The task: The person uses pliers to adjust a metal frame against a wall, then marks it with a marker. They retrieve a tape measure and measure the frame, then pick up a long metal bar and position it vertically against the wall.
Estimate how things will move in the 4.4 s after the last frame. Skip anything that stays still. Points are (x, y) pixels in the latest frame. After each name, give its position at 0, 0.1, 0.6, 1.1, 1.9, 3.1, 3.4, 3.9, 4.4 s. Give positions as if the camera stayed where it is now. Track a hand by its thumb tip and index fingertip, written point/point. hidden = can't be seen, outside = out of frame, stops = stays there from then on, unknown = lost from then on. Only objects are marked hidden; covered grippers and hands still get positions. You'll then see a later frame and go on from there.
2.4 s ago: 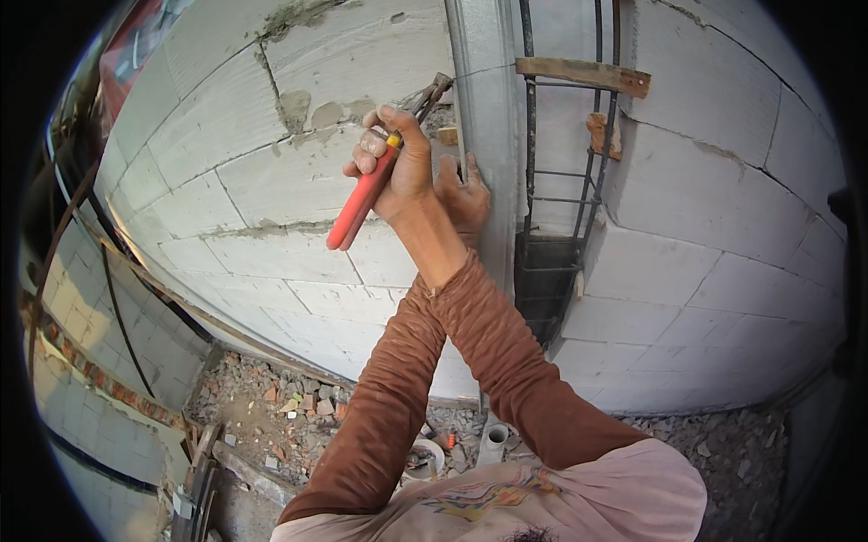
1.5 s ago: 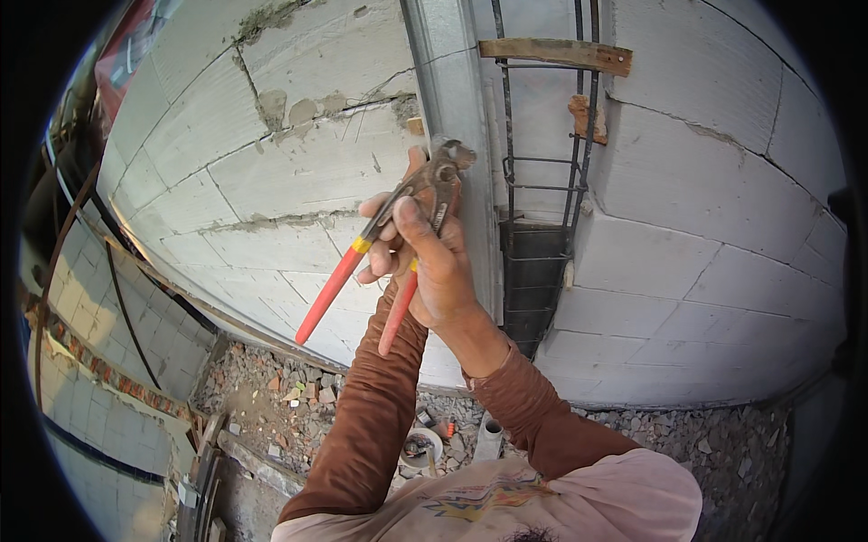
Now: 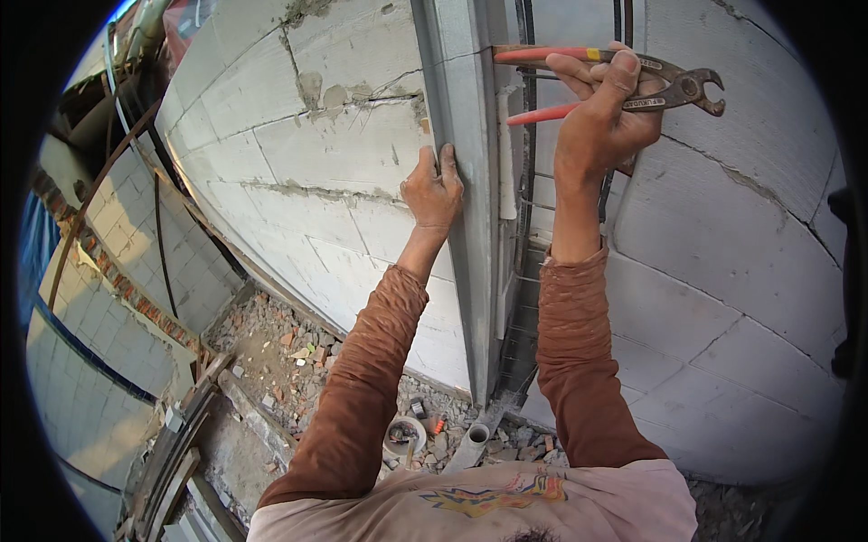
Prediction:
red-handled pliers: (617, 81) (647, 104) (639, 102) (626, 304) (546, 455) (491, 443) (485, 449) hidden hidden
left hand: (450, 147)/(439, 167) (450, 148)/(439, 167) (451, 149)/(442, 167) (453, 146)/(442, 164) (456, 145)/(439, 159) (450, 513)/(441, 515) (449, 519)/(441, 520) (443, 511)/(437, 515) (426, 479)/(417, 478)
right hand: (635, 62)/(608, 65) (641, 66)/(613, 69) (655, 83)/(630, 78) (628, 293)/(617, 272) (548, 447)/(550, 448) (490, 438)/(492, 442) (483, 450)/(486, 451) (513, 479)/(518, 476) (572, 349)/(583, 342)

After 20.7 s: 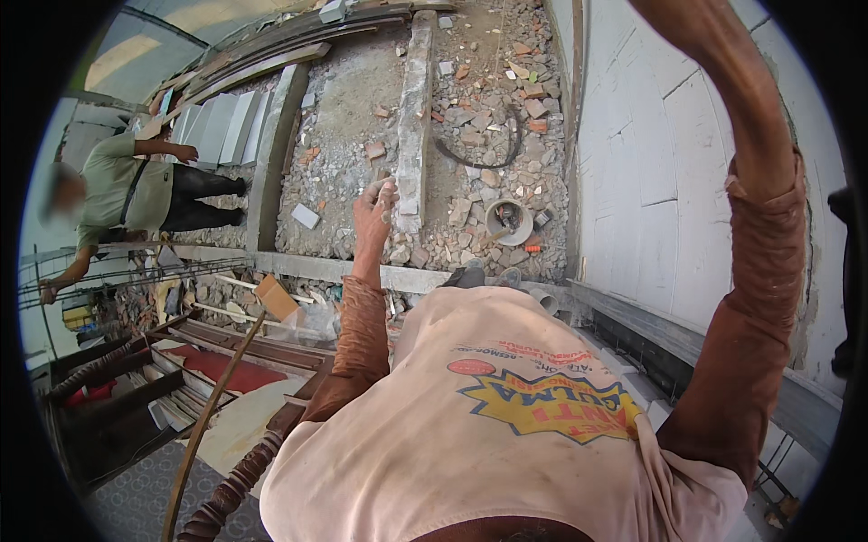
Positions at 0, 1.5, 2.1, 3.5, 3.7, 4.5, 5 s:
spool of white string: hidden (350, 172) (382, 174) (417, 217) (366, 186) (387, 179) (414, 142)
left hand: (390, 184)/(393, 185) (358, 185)/(341, 172) (379, 192)/(369, 181) (396, 216)/(398, 200) (384, 197)/(378, 185) (387, 187)/(379, 186) (391, 156)/(396, 150)
right hand: outside (393, 208)/(392, 212) (404, 190)/(412, 200) (410, 162)/(417, 172) (407, 189)/(420, 199) (418, 196)/(427, 197) (440, 160)/(435, 167)

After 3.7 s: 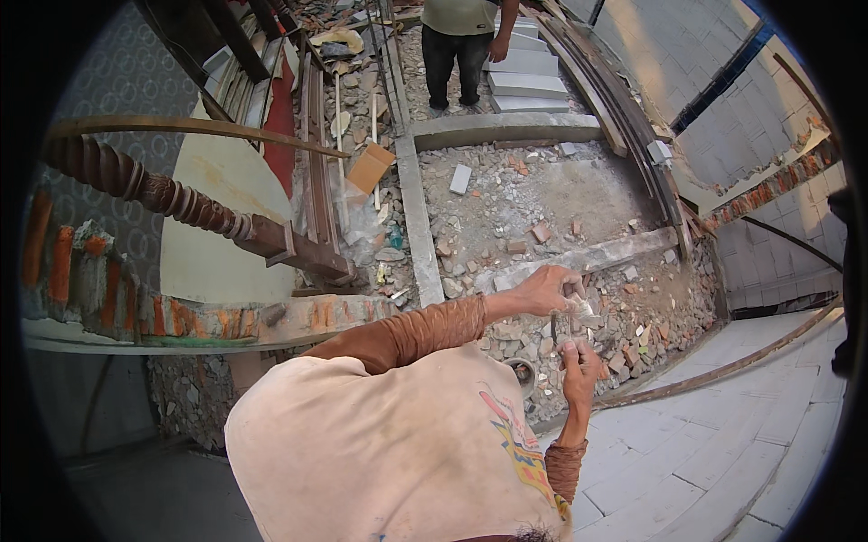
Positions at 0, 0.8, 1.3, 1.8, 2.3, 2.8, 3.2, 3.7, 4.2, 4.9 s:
spool of white string: (578, 304) (573, 306) (618, 333) (622, 363) (579, 376) (602, 364) (580, 374) (595, 365) (622, 352) (619, 332)
left hand: (575, 326)/(578, 312) (567, 309)/(563, 298) (605, 319)/(605, 315) (611, 348)/(614, 341) (576, 349)/(582, 343) (595, 339)/(599, 336) (586, 348)/(590, 343) (593, 339)/(596, 334) (609, 328)/(613, 323) (615, 336)/(617, 326)
right hand: (580, 339)/(572, 350) (565, 338)/(562, 343) (593, 342)/(584, 337) (631, 342)/(615, 340) (604, 347)/(597, 348) (624, 338)/(599, 335) (630, 332)/(611, 340) (620, 337)/(598, 342) (626, 342)/(598, 336) (606, 355)/(606, 357)

